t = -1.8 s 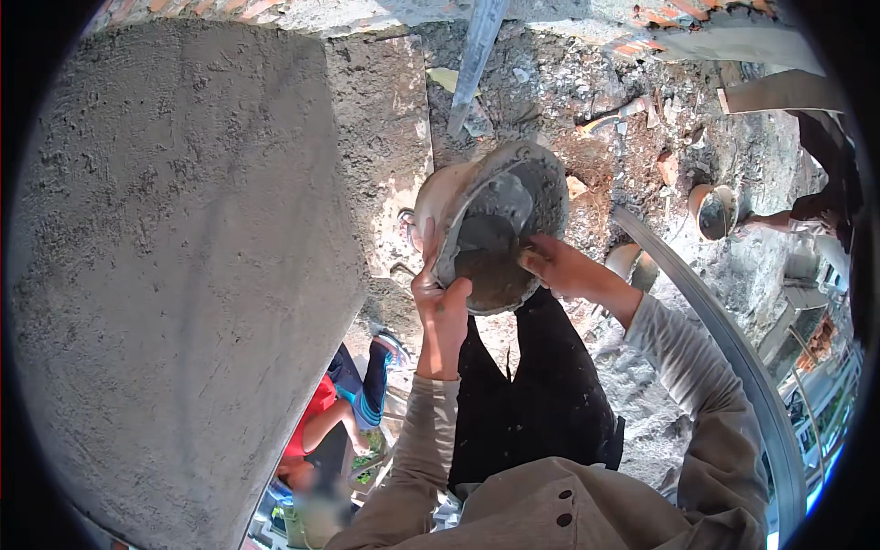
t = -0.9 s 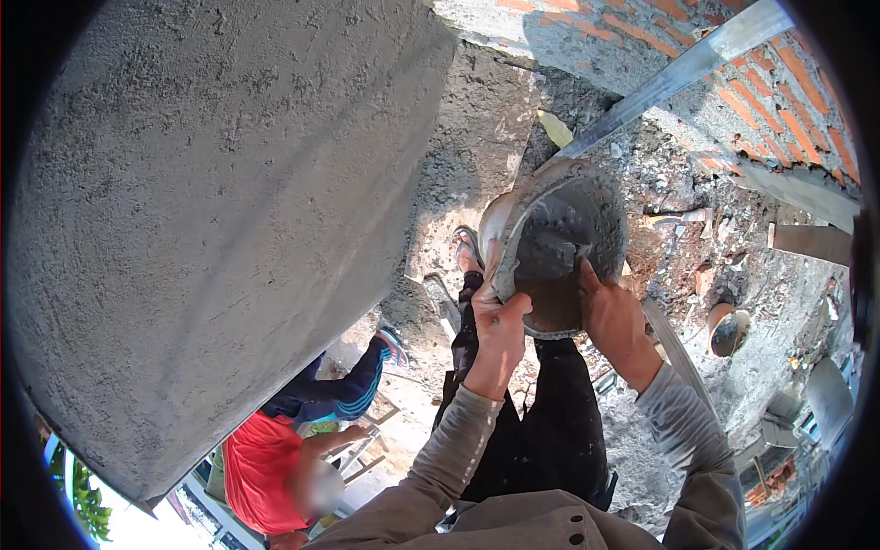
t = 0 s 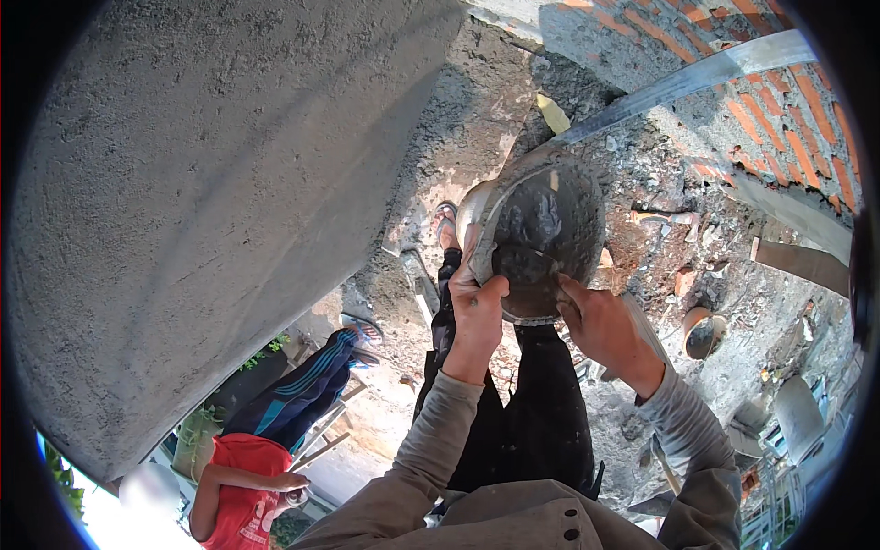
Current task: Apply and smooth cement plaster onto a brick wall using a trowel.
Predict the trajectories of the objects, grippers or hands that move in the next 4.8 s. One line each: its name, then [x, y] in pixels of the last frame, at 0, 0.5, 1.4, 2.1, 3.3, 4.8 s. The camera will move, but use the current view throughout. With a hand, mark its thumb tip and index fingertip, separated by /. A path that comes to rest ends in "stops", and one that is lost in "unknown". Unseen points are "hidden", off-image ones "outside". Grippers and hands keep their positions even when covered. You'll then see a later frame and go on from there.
cement-coated plastic bucket: [533, 239] [529, 235] [515, 244] [521, 237] [525, 237] [473, 227]
steel trowel with wooden handle: [553, 272] [556, 280] [534, 262] [555, 243] [543, 261] [545, 231]
left hand: [500, 286]/[494, 237] [503, 290]/[497, 239] [474, 301]/[471, 262] [478, 294]/[478, 255] [483, 291]/[483, 252] [425, 272]/[419, 235]
right hand: [568, 300]/[567, 268] [571, 294]/[562, 271] [552, 288]/[550, 261] [560, 283]/[566, 257] [555, 289]/[559, 267] [563, 259]/[545, 257]

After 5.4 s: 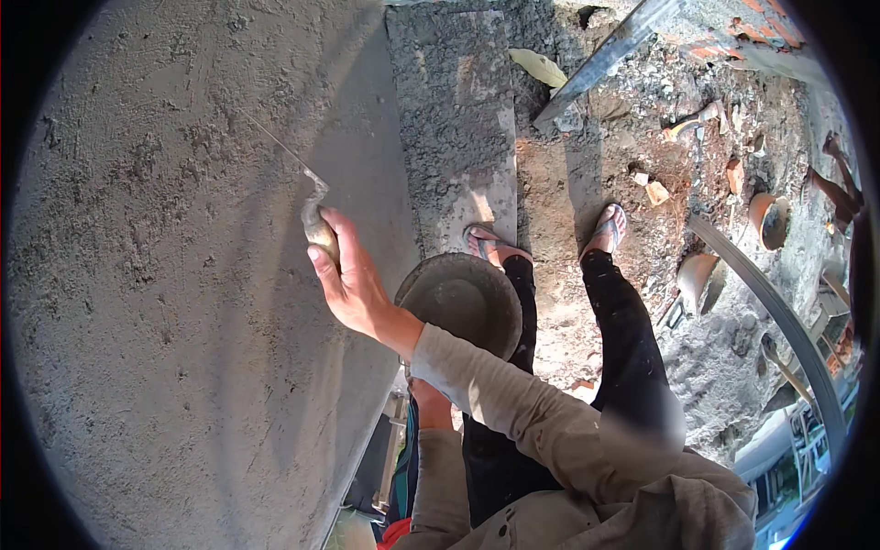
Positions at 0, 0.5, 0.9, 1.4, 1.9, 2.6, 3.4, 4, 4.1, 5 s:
cement-coated plastic bucket: [459, 302] [526, 262] [610, 239] [497, 264] [441, 314] [618, 222] [452, 295] [563, 254] [579, 248] [475, 245]
steel trowel with wooden handle: [315, 192] [575, 223] [610, 234] [663, 176] [254, 370] [615, 237] [191, 321] [587, 244] [606, 248] [393, 236]
left hand: [436, 367]/[425, 342] [492, 331]/[478, 286] [566, 302]/[566, 248] [468, 325]/[453, 294] [410, 362]/[405, 347] [570, 295]/[555, 226] [423, 349]/[415, 334] [525, 330]/[506, 271] [532, 321]/[519, 266] [433, 317]/[421, 292]
right hand: [324, 246]/[332, 213] [602, 257]/[598, 239] [625, 243]/[623, 241] [676, 223]/[656, 196] [277, 436]/[264, 383] [638, 246]/[631, 252] [220, 380]/[207, 338] [612, 263]/[608, 242] [628, 260]/[621, 247] [413, 341]/[415, 272]

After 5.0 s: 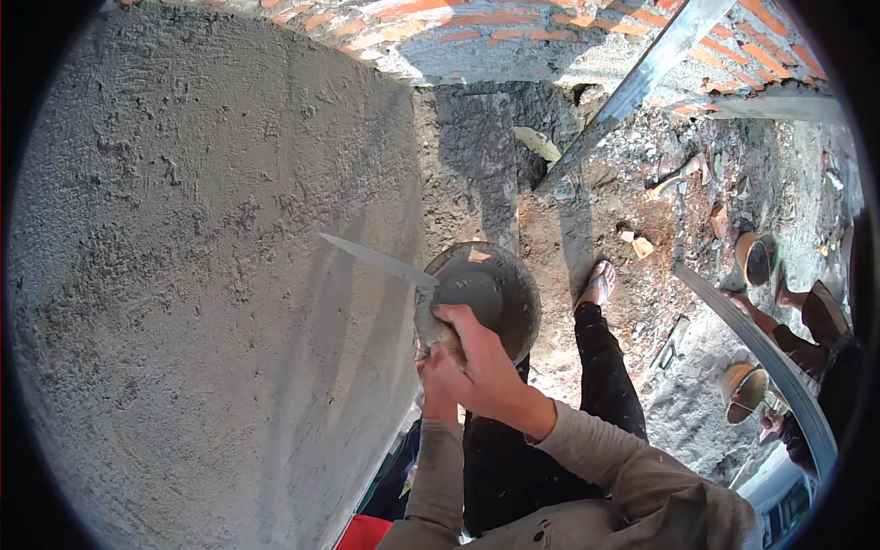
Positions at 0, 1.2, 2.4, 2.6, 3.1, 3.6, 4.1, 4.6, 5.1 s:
cement-coated plastic bucket: [481, 296] [465, 256] [454, 269] [470, 273] [517, 239] [449, 289] [514, 288] [485, 287] [466, 308]
steel trowel with wooden handle: [426, 287] [433, 249] [316, 118] [507, 268] [547, 255] [253, 167] [540, 279] [568, 202] [463, 315]
left hand: [447, 350]/[439, 331] [388, 307]/[388, 276] [423, 319]/[416, 296] [435, 322]/[429, 291] [479, 292]/[466, 255] [411, 342]/[413, 330] [476, 342]/[459, 284] [461, 335]/[446, 309] [438, 359]/[428, 333]
right hand: [436, 352]/[439, 310] [432, 307]/[441, 270] [312, 177]/[326, 153] [526, 310]/[527, 285] [579, 271]/[558, 270] [247, 240]/[261, 206] [550, 298]/[547, 277] [580, 238]/[566, 217] [490, 369]/[485, 328]

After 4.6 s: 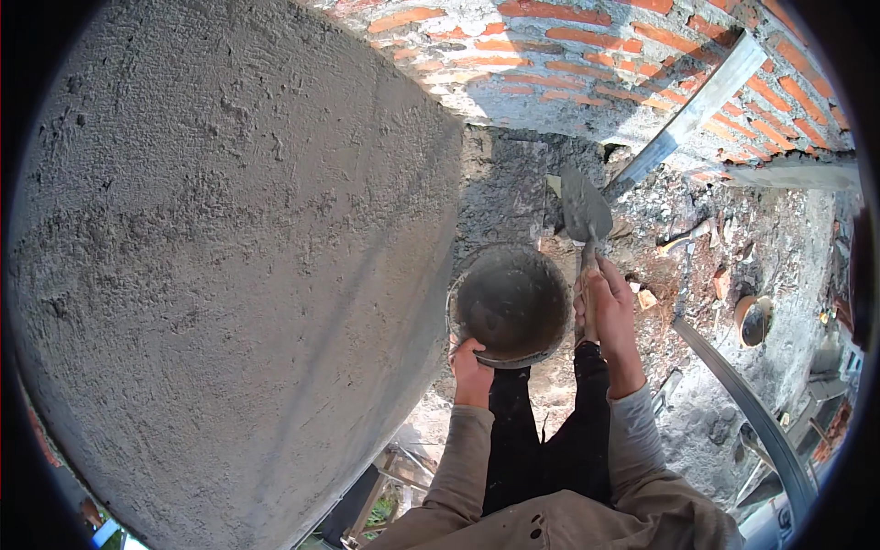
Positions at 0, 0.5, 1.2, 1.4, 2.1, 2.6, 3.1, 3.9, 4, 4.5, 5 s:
cement-coated plastic bucket: [510, 305] [491, 320] [563, 288] [545, 284] [482, 300] [550, 299] [532, 303] [530, 310] [546, 310] [584, 300] [465, 311]
steel trowel with wooden handle: [590, 242] [495, 317] [573, 303] [590, 274] [534, 258] [567, 299] [620, 252] [577, 304] [588, 278] [603, 324] [569, 162]
left hand: [483, 343]/[473, 318] [459, 360]/[455, 337] [526, 321]/[523, 284] [512, 320]/[506, 285] [445, 338]/[442, 310] [519, 333]/[516, 282] [498, 341]/[490, 310] [491, 354]/[489, 319] [511, 354]/[509, 312] [540, 337]/[542, 297] [462, 348]/[452, 320]
right hand: [595, 271]/[587, 254] [509, 363]/[510, 330] [593, 320]/[583, 321] [618, 298]/[599, 295] [537, 301]/[540, 279] [577, 310]/[582, 311] [628, 281]/[615, 268] [593, 334]/[591, 315] [603, 318]/[598, 298] [622, 334]/[615, 345] [529, 158]/[546, 157]

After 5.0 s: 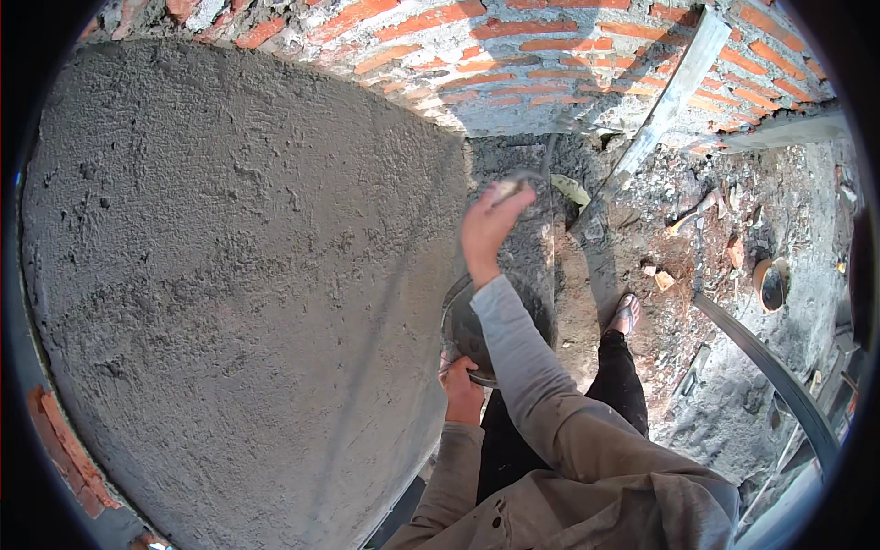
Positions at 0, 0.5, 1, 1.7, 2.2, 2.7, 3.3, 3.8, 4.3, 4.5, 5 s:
cement-coated plastic bucket: [470, 330] [534, 325] [593, 320] [508, 378] [522, 377] [592, 328] [495, 375] [514, 378] [568, 344] [586, 334] [509, 358]
steel trowel with wooden handle: [533, 180] [567, 336] [601, 325] [547, 232] [554, 368] [597, 345] [554, 238] [543, 369] [590, 329] [595, 353] [608, 234]
left hand: [474, 364]/[461, 340] [503, 363]/[495, 343] [570, 352]/[562, 311] [500, 419]/[486, 402] [503, 428]/[486, 400] [561, 374]/[549, 335] [490, 418]/[474, 397] [494, 431]/[476, 407] [557, 388]/[542, 345] [555, 379]/[543, 338] [490, 402]/[471, 378]
right hand: [496, 185]/[513, 179] [583, 375]/[586, 351] [612, 325]/[607, 330] [526, 242]/[538, 230] [579, 392]/[571, 370] [613, 345]/[613, 353] [524, 257]/[542, 239] [569, 392]/[562, 373] [606, 343]/[601, 326] [608, 343]/[610, 353] [593, 258]/[589, 240]

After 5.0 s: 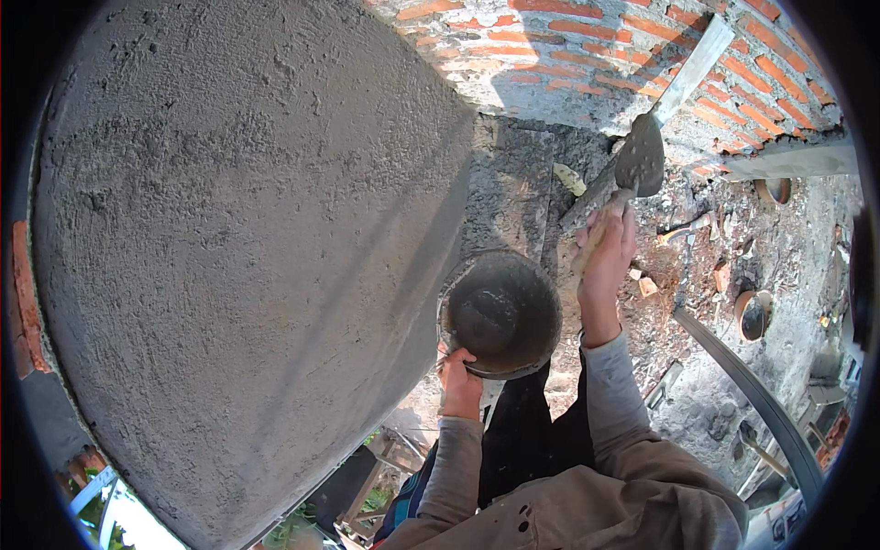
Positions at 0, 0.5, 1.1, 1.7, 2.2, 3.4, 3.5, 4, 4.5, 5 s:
cement-coated plastic bucket: [499, 313] [486, 323] [601, 295] [509, 332] [488, 335] [491, 358] [473, 367] [479, 350] [589, 352] [509, 355]
steel trowel with wooden handle: [624, 194] [483, 322] [593, 317] [660, 154] [510, 350] [648, 138] [552, 98] [519, 342] [589, 342] [679, 219]
left hand: [471, 354]/[456, 327] [465, 372]/[450, 341] [559, 337]/[555, 292] [476, 374]/[459, 343] [457, 387]/[440, 348] [458, 401]/[439, 368] [449, 409]/[432, 379] [446, 405]/[427, 365] [528, 396]/[527, 326] [473, 400]/[454, 363]
right hand: [608, 211]/[605, 198] [502, 368]/[505, 335] [614, 324]/[603, 330] [635, 170]/[642, 157] [529, 392]/[525, 359] [617, 162]/[617, 143] [484, 124]/[507, 114] [543, 387]/[539, 352] [618, 340]/[609, 341] [683, 252]/[664, 237]

